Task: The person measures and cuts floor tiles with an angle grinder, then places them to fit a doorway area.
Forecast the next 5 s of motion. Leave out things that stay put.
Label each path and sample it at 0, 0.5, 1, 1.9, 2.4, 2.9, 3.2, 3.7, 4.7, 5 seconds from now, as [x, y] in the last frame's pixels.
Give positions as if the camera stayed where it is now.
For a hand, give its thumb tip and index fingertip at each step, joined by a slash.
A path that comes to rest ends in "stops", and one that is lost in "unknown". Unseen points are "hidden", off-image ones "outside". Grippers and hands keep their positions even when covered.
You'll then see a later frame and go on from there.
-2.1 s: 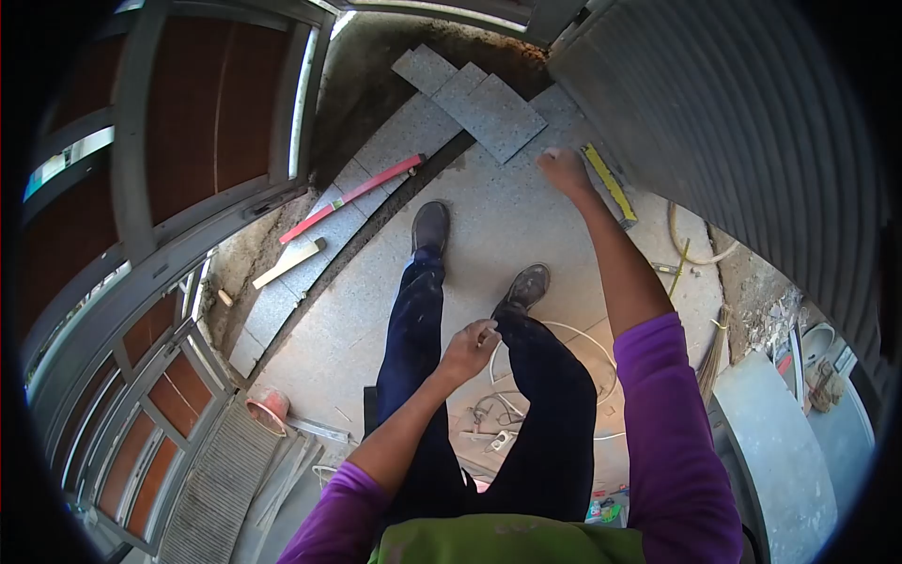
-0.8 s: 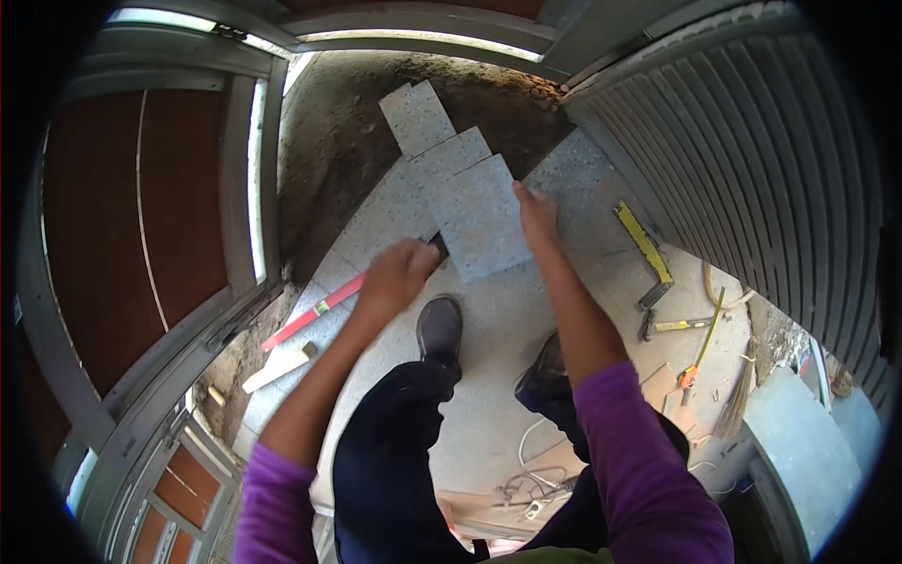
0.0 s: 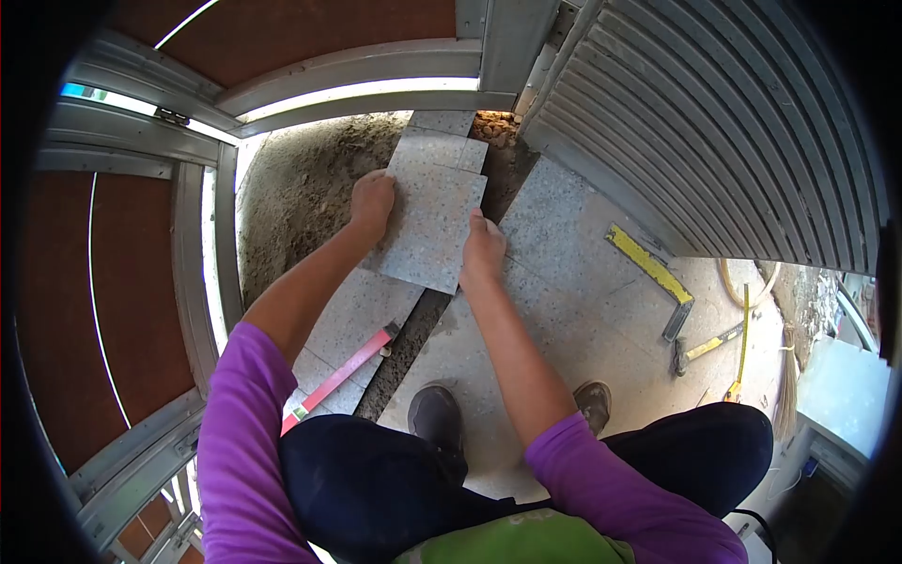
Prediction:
notched speckled gray tile: [433, 197] [454, 166] [456, 165] [465, 161] [463, 161] [464, 162] [463, 162] stops
left hand: [391, 175]/[396, 175] [418, 132]/[419, 128] [433, 119]/[430, 113] [425, 130]/[420, 131] stops
right hand: [476, 209]/[460, 216] [476, 182]/[473, 192] [484, 170]/[488, 179] stops

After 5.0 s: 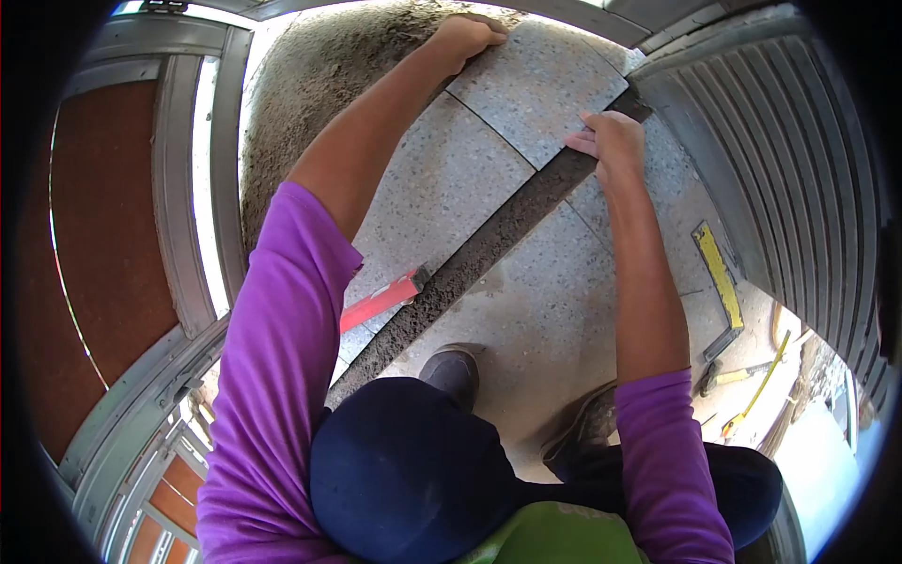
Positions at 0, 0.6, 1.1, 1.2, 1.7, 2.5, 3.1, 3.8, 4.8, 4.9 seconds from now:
notched speckled gray tile: [543, 85] [541, 84] [542, 85] [541, 86] [542, 84] [546, 84] [549, 84] [527, 101] stops
left hand: [506, 39]/[510, 34] [504, 37]/[503, 33] [503, 36]/[504, 33] [503, 37]/[505, 34] [504, 37]/[505, 32] [502, 40]/[505, 35] [501, 40]/[503, 36] [491, 32]/[481, 34] outside outside
right hand: [585, 113]/[587, 119] [584, 114]/[586, 118] [585, 112]/[586, 118] [584, 113]/[584, 120] [584, 111]/[584, 118] [586, 113]/[585, 118] [583, 115]/[578, 124] [620, 126]/[617, 140] outside outside

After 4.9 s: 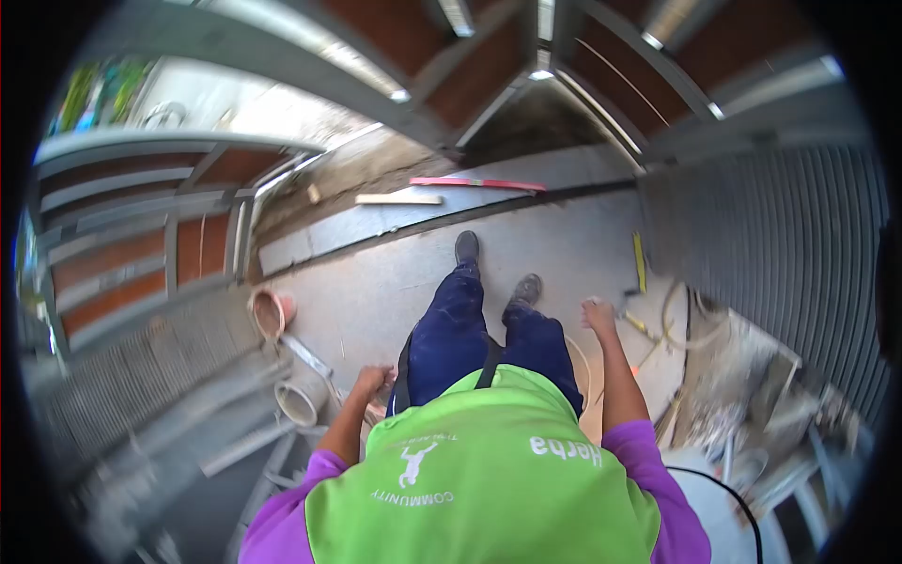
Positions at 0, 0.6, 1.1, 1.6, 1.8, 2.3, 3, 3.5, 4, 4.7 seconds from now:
left hand: [392, 368]/[393, 373] [328, 354]/[332, 358] [249, 153]/[257, 156] [283, 107]/[284, 114] [277, 96]/[278, 101] [310, 23]/[310, 30] outside outside outside outside
right hand: [584, 301]/[583, 308] [511, 270]/[514, 276] [434, 251]/[440, 251] [385, 175]/[391, 183] [378, 153]/[382, 162] [373, 97]/[376, 106] [453, 26]/[447, 30] outside outside [588, 8]/[580, 7]

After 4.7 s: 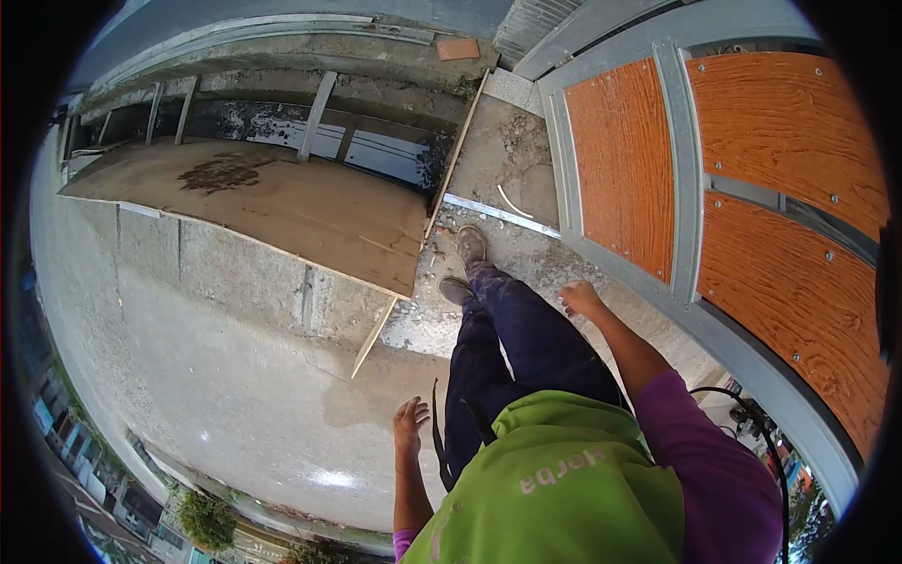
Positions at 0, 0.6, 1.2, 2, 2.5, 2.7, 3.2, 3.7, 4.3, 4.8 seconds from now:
left hand: [414, 400]/[420, 398] [414, 390]/[420, 390] [408, 386]/[414, 386] [397, 375]/[403, 376] [395, 388]/[396, 388] [417, 387]/[413, 384] [543, 388]/[535, 393] [678, 329]/[667, 328] [800, 318]/[792, 313] [826, 273]/[820, 267]
right hand: [559, 291]/[560, 296] [561, 287]/[561, 293] [555, 273]/[554, 279] [566, 307]/[565, 312] [591, 356]/[587, 357] [623, 341]/[617, 344] [651, 387]/[647, 388] [669, 377]/[670, 375] [739, 322]/[736, 323] [787, 242]/[785, 244]

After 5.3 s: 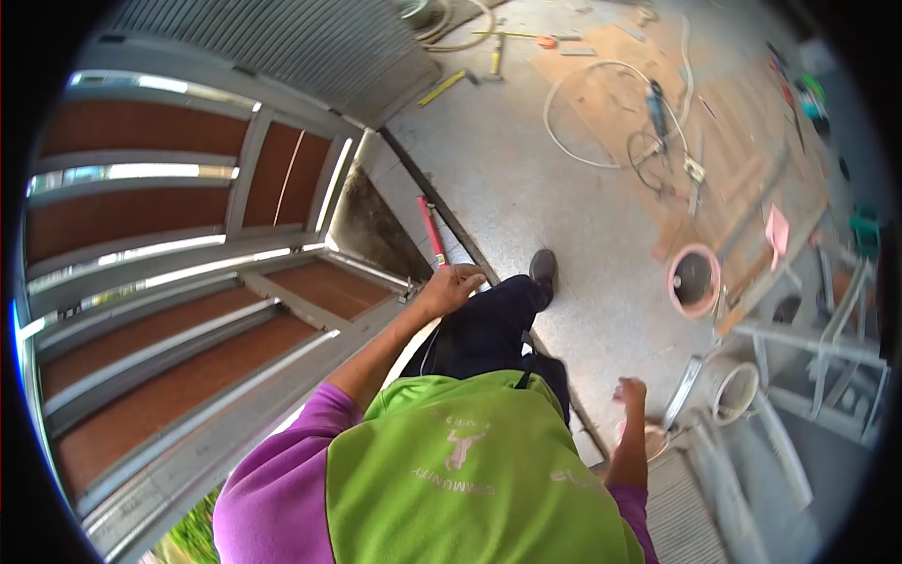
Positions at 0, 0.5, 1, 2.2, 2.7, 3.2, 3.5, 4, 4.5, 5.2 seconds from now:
notched speckled gray tile: [381, 161] [381, 161] [381, 161] [374, 158] [377, 166] [402, 186] [403, 143] [465, 87] [542, 115] [550, 120]
left hand: [482, 278]/[481, 275] [430, 287]/[432, 297] [416, 254]/[425, 264] [359, 169]/[359, 175] [360, 174]/[368, 186] [388, 203]/[396, 212] [382, 147]/[389, 162] [453, 61]/[449, 82] [537, 91]/[524, 108] [552, 102]/[540, 112]
right hand: [619, 377]/[618, 380] [642, 205]/[642, 212] [487, 112]/[495, 116] [390, 156]/[393, 158] [392, 165]/[395, 165] [411, 179]/[418, 179] [418, 138]/[426, 142] [537, 92]/[537, 102] [645, 118]/[651, 126] [642, 105]/[647, 106]

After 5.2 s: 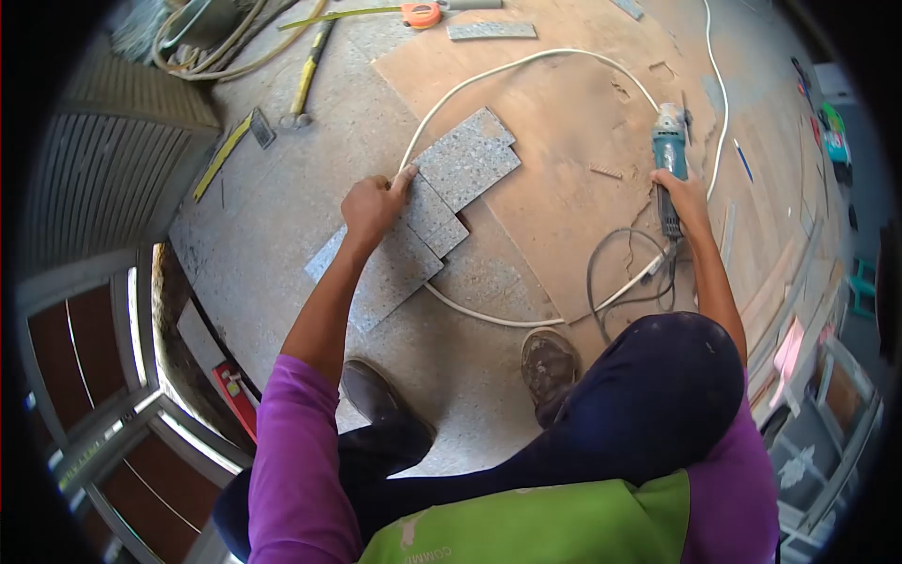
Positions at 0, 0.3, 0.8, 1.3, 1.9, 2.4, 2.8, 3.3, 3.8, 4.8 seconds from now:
teal angle grinder: [669, 159] [683, 152] [680, 184] [685, 175] [667, 165] [650, 183] [617, 201] [603, 212] stops
left hand: [413, 172]/[387, 199] [661, 234]/[643, 213] [689, 282]/[668, 239] [686, 266]/[650, 207] [666, 248]/[635, 216] [532, 196]/[487, 161] [477, 200]/[437, 136] stops
right hand: [656, 174]/[661, 172] [686, 182]/[646, 167] [709, 172]/[667, 167] [729, 165]/[673, 166] [675, 153]/[651, 168] [644, 199]/[642, 203] [617, 224]/[618, 216] [604, 235]/[605, 230] [599, 235]/[601, 229] [595, 231]/[599, 227]

